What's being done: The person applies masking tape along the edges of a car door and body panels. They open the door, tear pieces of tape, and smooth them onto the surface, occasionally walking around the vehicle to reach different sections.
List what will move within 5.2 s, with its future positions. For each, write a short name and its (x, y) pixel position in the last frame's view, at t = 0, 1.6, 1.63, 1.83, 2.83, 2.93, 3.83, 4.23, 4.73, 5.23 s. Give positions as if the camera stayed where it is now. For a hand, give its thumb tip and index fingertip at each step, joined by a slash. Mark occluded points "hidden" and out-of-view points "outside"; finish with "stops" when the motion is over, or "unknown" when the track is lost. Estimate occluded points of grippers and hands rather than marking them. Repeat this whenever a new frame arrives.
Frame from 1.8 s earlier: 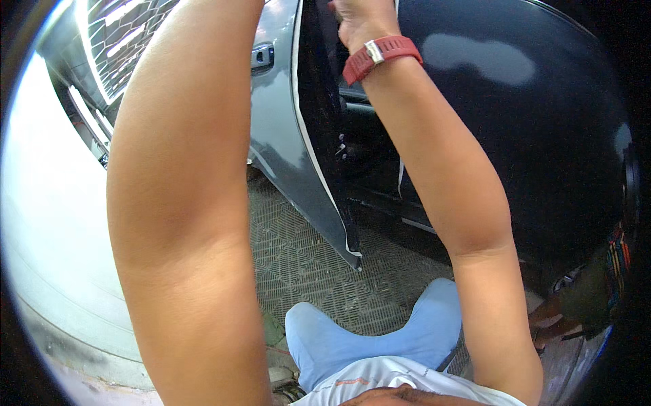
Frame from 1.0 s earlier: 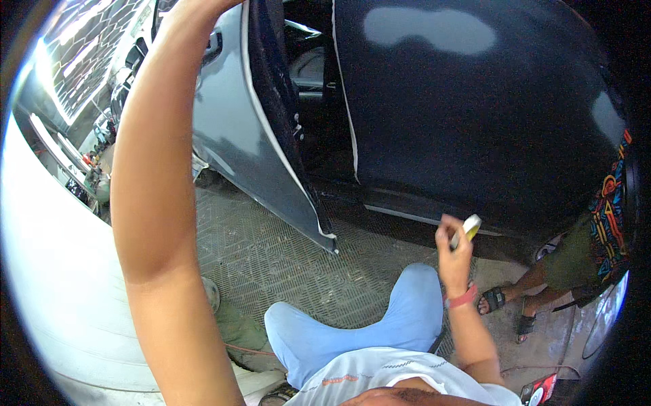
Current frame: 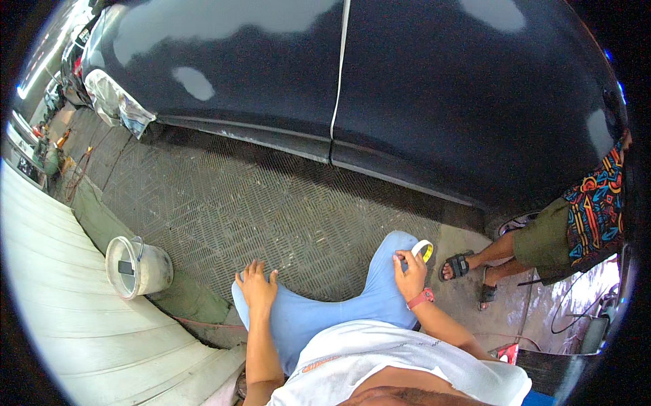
dark blue car door: (229, 46) (229, 46) (229, 46) (229, 46) (229, 46) (229, 46) (229, 46) (261, 10) (248, 20) (234, 24)
roll of masking tape: (421, 252) (387, 241) (391, 242) (390, 237) (416, 242) (407, 238) (375, 199) (374, 207) (363, 197) (382, 56)
left hand: (275, 273)/(260, 263) outside outside outside unknown
right hand: (395, 259)/(399, 256) (370, 258)/(371, 255) (370, 259)/(372, 256) (366, 250)/(368, 247) (390, 239)/(393, 236) (385, 236)/(387, 233) (354, 204)/(354, 198) (352, 214)/(351, 208) (341, 203)/(342, 195) (312, 51)/(329, 25)

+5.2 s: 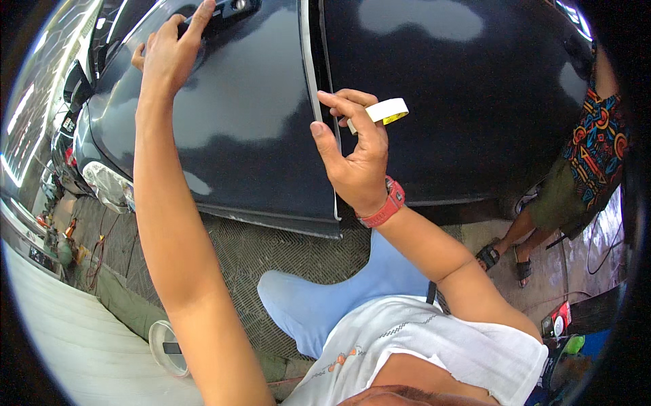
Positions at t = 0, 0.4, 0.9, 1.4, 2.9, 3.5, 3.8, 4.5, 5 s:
dark blue car door: (224, 107) (217, 101) (226, 86) (235, 94) (255, 67) (238, 81) (240, 78) (240, 80) (257, 87)
roll of masking tape: (379, 115) (368, 108) (353, 107) (354, 89) (352, 104) (351, 105) (381, 122) (425, 138) (407, 123)
left hand: (205, 10)/(187, 26) (206, 10)/(185, 28) (190, 4)/(178, 14) (306, 18)/(316, 13) outside (210, 10)/(199, 9) (216, 10)/(198, 8) (224, 4)/(206, 7) (228, 5)/(211, 4)
right hand: (316, 128)/(324, 98) (306, 115)/(320, 77) (298, 114)/(308, 82) (309, 94)/(312, 75) (313, 99)/(311, 91) (311, 100)/(314, 86) (343, 118)/(358, 90) (398, 131)/(406, 108) (373, 119)/(379, 97)

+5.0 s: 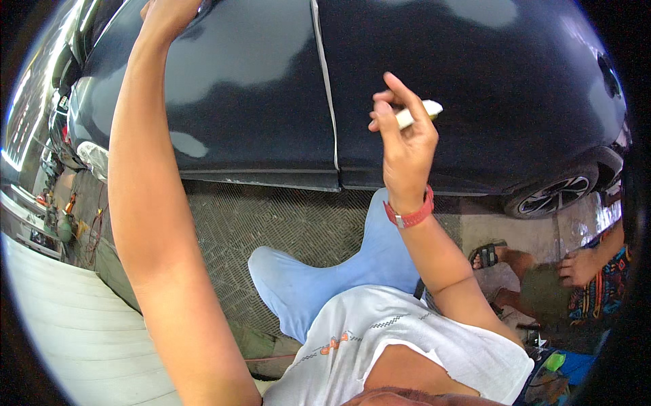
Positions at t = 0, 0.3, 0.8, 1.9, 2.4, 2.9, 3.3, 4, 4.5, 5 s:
dark blue car door: (219, 76) (218, 71) (213, 65) hidden hidden (157, 220) (166, 229) (151, 204) (116, 82) (116, 82)
roll of masking tape: (417, 115) (395, 64) (450, 133) (357, 209) (347, 225) (344, 232) (345, 216) (341, 195) (307, 170) (295, 226)
right hand: (377, 106)/(386, 80) (319, 62)/(339, 26) (390, 128)/(407, 91) (332, 229)/(324, 215) (327, 249)/(321, 237) (326, 257)/(319, 241) (329, 244)/(319, 227) (326, 207)/(321, 192) (319, 226)/(307, 125) (341, 298)/(281, 122)

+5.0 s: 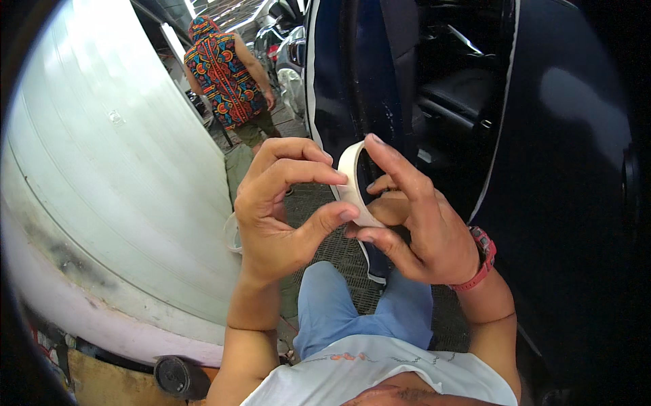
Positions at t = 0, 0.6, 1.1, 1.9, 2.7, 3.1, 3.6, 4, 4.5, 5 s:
roll of masking tape: (364, 185) (442, 156) (464, 40) outside outside outside outside outside outside outside
strip of masking tape: hidden (155, 95) (356, 46) outside outside outside outside outside outside outside
left hand: (357, 208)/(336, 180) (192, 68)/(185, 64) (286, 118)/(305, 82) (341, 3)/outside outside outside outside outside outside outside
right hand: (360, 240)/(374, 150) (382, 198)/(406, 168) (383, 76)/(406, 21) outside outside outside outside outside outside outside

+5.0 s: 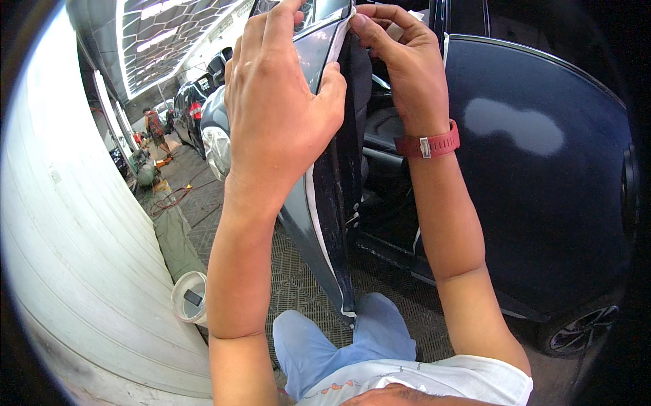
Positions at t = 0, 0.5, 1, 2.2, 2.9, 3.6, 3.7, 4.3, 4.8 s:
roll of masking tape: (409, 24) (390, 58) (394, 112) (363, 233) (375, 231) (419, 159) (411, 137) (395, 61) (386, 61)
strip of masking tape: (338, 41) (335, 54) (329, 74) stops
strip of masking tape: hidden hidden hidden (341, 240) (367, 235) (380, 184) (363, 184) (327, 145) (321, 133)
left hand: (331, 63)/outside (336, 77)/outside (260, 109)/(240, 67) (304, 222)/(294, 224) (361, 235)/(358, 235) (363, 256)/(349, 197) (362, 248)/(346, 192) (309, 171)/(248, 133) (307, 154)/(254, 108)
right hand: (355, 22)/(354, 19) (360, 32)/(352, 23) (388, 123)/(392, 77) (370, 258)/(351, 239) (382, 231)/(375, 238) (381, 191)/(387, 160) (378, 172)/(386, 158) (343, 137)/(344, 122) (335, 132)/(334, 117)

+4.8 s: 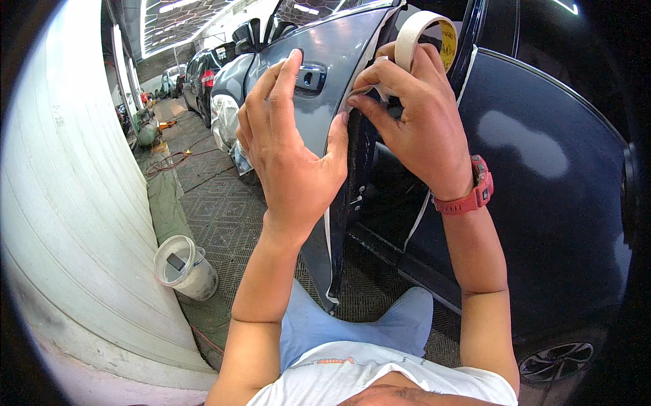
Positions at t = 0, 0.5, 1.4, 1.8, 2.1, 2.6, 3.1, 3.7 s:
dark blue car door: (317, 117) (317, 117) (317, 117) (320, 142) (348, 155) (323, 123) stops
roll of masking tape: (427, 47) (444, 57) (425, 43) (404, 81) (447, 111) (457, 311) hidden hidden
left hand: (334, 117)/(297, 57) (333, 117)/(310, 51) (344, 123)/(302, 61) (273, 163)/(248, 137) (266, 140)/(253, 125) (252, 274)/(246, 268) (214, 344)/(216, 346) (157, 245)/(157, 251)
right hand: (366, 101)/(368, 86) (384, 83)/(394, 75) (369, 58)/(379, 52) (363, 88)/(368, 81) (416, 136)/(429, 111) (442, 324)/(454, 297) (330, 294)/(343, 276) (207, 204)/(217, 201)

